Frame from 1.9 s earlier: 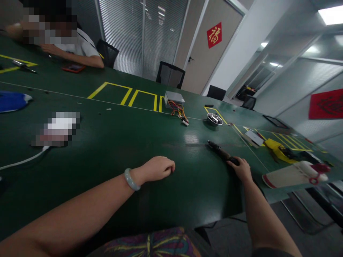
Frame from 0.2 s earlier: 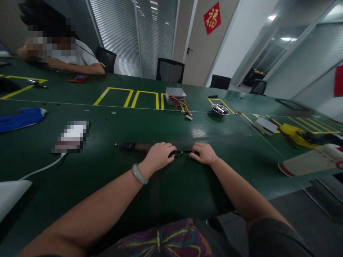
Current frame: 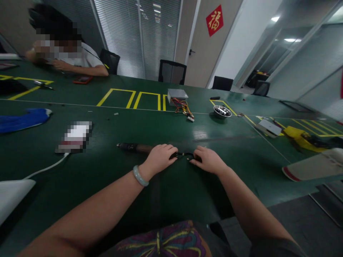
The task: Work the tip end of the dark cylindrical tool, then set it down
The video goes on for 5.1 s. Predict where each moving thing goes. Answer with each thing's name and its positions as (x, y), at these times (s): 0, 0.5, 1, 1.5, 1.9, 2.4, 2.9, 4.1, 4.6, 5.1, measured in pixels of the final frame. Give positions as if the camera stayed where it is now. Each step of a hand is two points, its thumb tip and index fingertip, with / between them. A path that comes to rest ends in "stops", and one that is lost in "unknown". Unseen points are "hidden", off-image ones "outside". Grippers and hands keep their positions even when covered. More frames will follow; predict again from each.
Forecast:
dark cylindrical corded electric screwdriver: (148, 149) (150, 149) (150, 147) (150, 146) (150, 147) (150, 147) (149, 147) (156, 147) (228, 143) (227, 144)
left hand: (177, 158)/(177, 153) (177, 157)/(178, 155) (178, 156)/(178, 153) (178, 155)/(178, 153) (178, 156)/(177, 153) (177, 156)/(177, 154) (177, 156)/(177, 154) (177, 161)/(182, 160) (178, 161)/(183, 154) (179, 164)/(180, 147)
right hand: (192, 161)/(196, 159) (196, 149)/(193, 147) (187, 153)/(185, 152) (188, 156)/(185, 155) (187, 155)/(186, 154) (184, 156)/(182, 155) (183, 156)/(182, 156) (189, 147)/(187, 146) (254, 154)/(250, 152) (228, 147)/(237, 138)

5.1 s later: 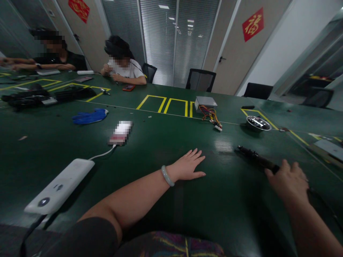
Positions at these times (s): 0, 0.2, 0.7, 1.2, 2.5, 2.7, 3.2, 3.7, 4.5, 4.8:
dark cylindrical corded electric screwdriver: (265, 163) (266, 165) (266, 165) (266, 165) (244, 160) (242, 159) (188, 157) (188, 158) (175, 155) (170, 156)
left hand: (205, 175)/(207, 157) (207, 192)/(213, 163) (207, 192)/(213, 168) (207, 191)/(213, 178) (206, 193)/(216, 179) (208, 191)/(216, 183) (208, 190)/(206, 188) (207, 170)/(213, 158) (191, 163)/(196, 155) (190, 165)/(194, 160)
right hand: (266, 168)/(279, 159) (212, 173)/(213, 153) (198, 177)/(188, 164) (199, 177)/(188, 163) unknown

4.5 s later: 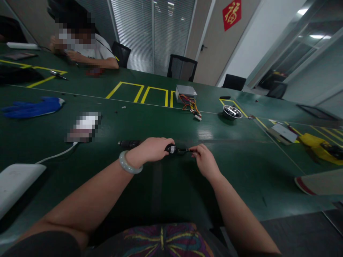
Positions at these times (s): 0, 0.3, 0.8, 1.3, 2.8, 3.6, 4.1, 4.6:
dark cylindrical corded electric screwdriver: (148, 147) (143, 149) (145, 147) (144, 144) (142, 146) (165, 144) (250, 154) (250, 155)
left hand: (169, 153)/(174, 145) (168, 156)/(171, 150) (173, 155)/(174, 151) (174, 154)/(173, 151) (174, 154)/(175, 151) (179, 177)/(185, 177) (180, 178)/(185, 176) (180, 172)/(185, 164)
right hand: (196, 152)/(190, 150) (187, 158)/(180, 158) (193, 147)/(188, 145) (184, 153)/(180, 152) (182, 152)/(177, 152) (198, 144)/(195, 144) (278, 173)/(279, 176) (249, 159)/(257, 149)

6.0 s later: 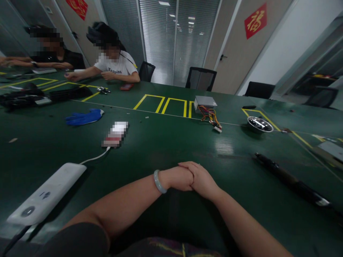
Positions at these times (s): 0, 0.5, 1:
right hand: (189, 179)/(179, 165) (239, 151)/(232, 142) (306, 176)/(307, 176)

